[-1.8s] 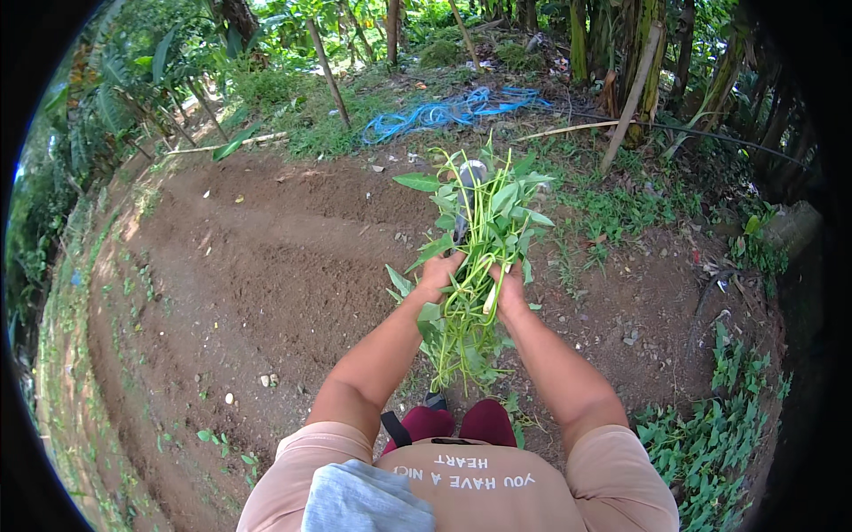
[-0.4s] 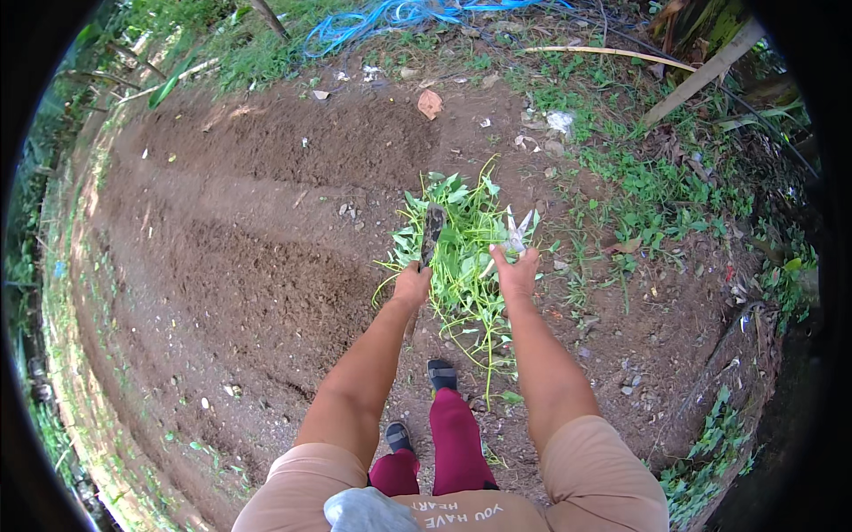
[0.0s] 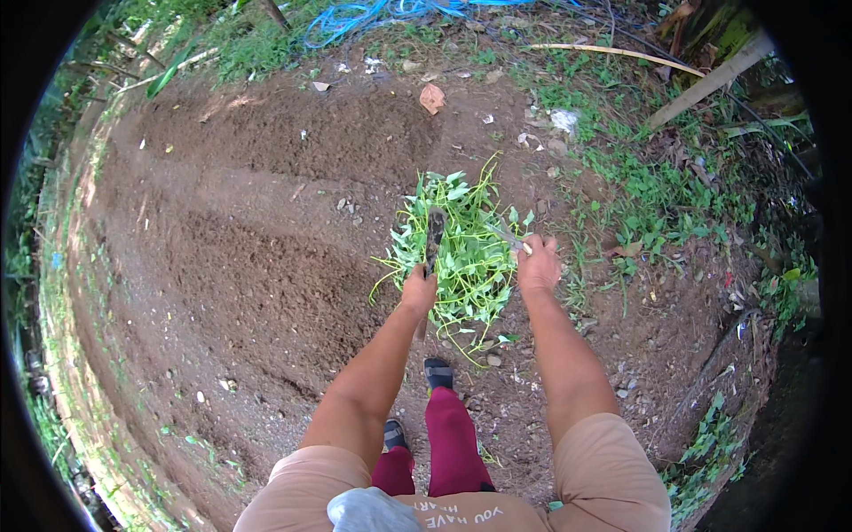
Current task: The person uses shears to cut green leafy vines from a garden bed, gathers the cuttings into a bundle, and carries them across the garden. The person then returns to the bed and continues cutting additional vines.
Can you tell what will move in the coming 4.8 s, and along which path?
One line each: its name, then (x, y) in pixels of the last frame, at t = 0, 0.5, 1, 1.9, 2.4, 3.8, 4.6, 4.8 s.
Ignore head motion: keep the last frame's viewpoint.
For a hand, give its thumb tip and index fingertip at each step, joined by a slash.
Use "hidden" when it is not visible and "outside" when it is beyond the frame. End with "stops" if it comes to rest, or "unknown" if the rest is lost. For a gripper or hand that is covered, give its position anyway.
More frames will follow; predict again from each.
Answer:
machete with wooden handle: (431, 255) (410, 273) (398, 262) (421, 250) (421, 250) hidden hidden hidden
shears with cream handles: (519, 243) (465, 271) (452, 257) (465, 304) (377, 305) outside outside outside
left hand: (432, 275)/(424, 265) (418, 287)/(416, 287) (404, 272)/(401, 270) (395, 293)/(387, 286) (348, 305)/(367, 299) outside outside outside
right hand: (521, 250)/(530, 241) (469, 278)/(474, 272) (464, 267)/(466, 259) (474, 293)/(462, 306) (374, 290)/(370, 316) outside outside outside

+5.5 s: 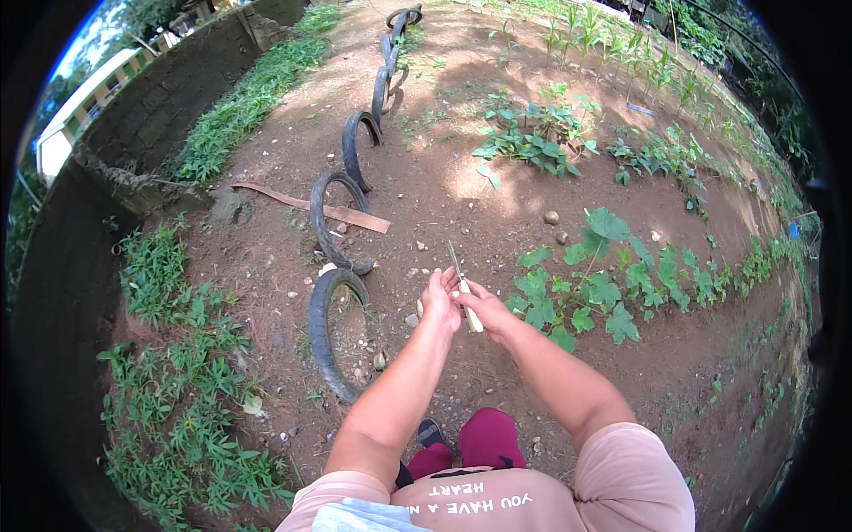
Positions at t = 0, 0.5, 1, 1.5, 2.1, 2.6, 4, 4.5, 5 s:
shears with cream handles: (463, 285) (459, 154) (449, 87) (458, 51) (456, 34) (463, 8) outside outside outside
left hand: (434, 271)/(454, 269) (441, 145)/(450, 150) (431, 81)/(438, 86) (446, 46)/(454, 50) (447, 31)/(453, 35) (456, 6)/(461, 10) outside outside outside
right hand: (456, 293)/(458, 282) (455, 150)/(456, 160) (444, 83)/(447, 92) (456, 47)/(458, 53) (453, 31)/(456, 37) (460, 6)/(462, 12) outside outside outside

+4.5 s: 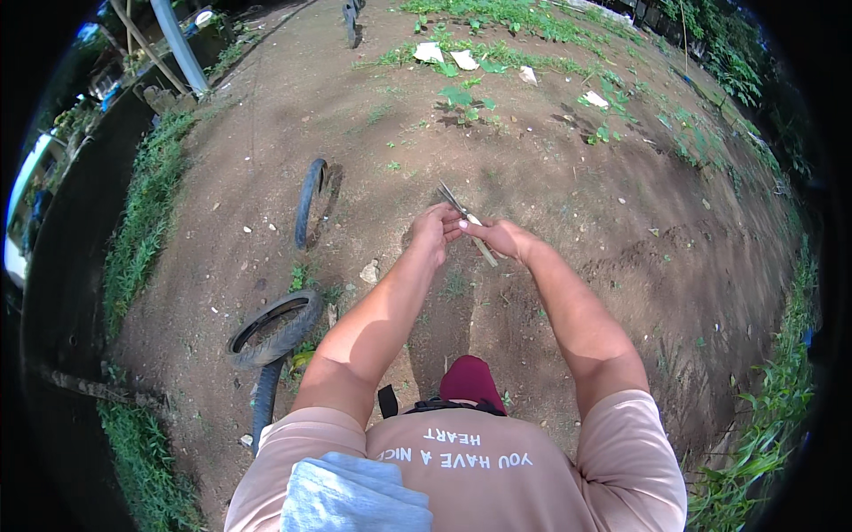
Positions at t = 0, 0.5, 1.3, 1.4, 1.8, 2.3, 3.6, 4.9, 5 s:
shears with cream handles: (470, 221) (408, 90) (367, 41) (368, 39) (366, 25) (368, 19) (377, 24) (385, 45) (386, 47)
left hand: (443, 209)/(450, 206) (388, 89)/(394, 90) (360, 38)/(364, 38) (363, 36)/(367, 36) (363, 23)/(368, 24) (367, 17)/(369, 19) (399, 7)/(401, 9) (400, 42)/(399, 45) (400, 44)/(399, 46)
right hand: (462, 227)/(470, 230) (402, 92)/(410, 100) (366, 37)/(362, 47) (369, 34)/(363, 44) (368, 21)/(361, 29) (371, 16)/(365, 22) (378, 21)/(376, 28) (386, 41)/(382, 47) (387, 43)/(383, 49)

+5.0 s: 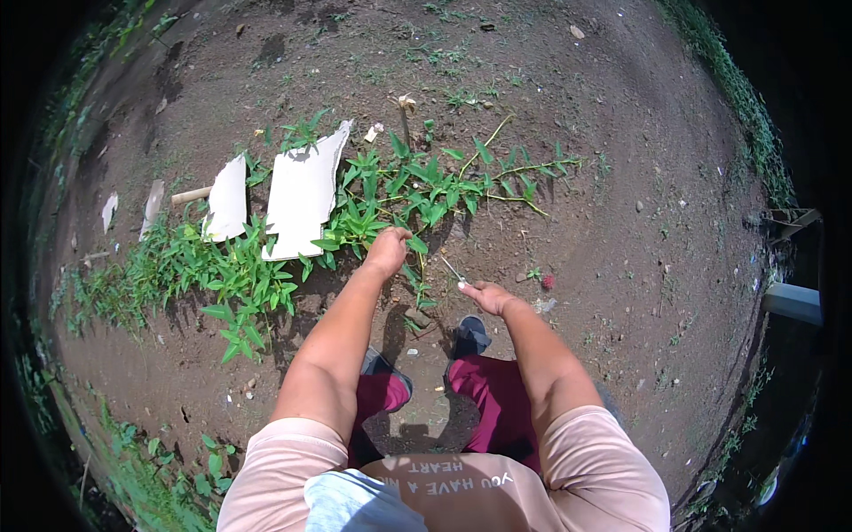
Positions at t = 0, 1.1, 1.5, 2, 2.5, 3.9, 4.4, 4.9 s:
shears with cream handles: (462, 281) (443, 256) (432, 243) (432, 242) (431, 242) (417, 244) (479, 262) (479, 247)
left hand: (400, 242)/(406, 238) (427, 229)/(418, 222) (427, 222)/(424, 212) (404, 196)/(401, 190) (395, 201)/(391, 197) (399, 216)/(394, 209) (458, 232)/(460, 224) (397, 196)/(401, 183)
right hand: (460, 286)/(473, 289) (443, 262)/(454, 259) (427, 248)/(440, 245) (427, 246)/(440, 250) (426, 237)/(428, 245) (410, 250)/(425, 245) (472, 268)/(491, 266) (475, 254)/(486, 258)

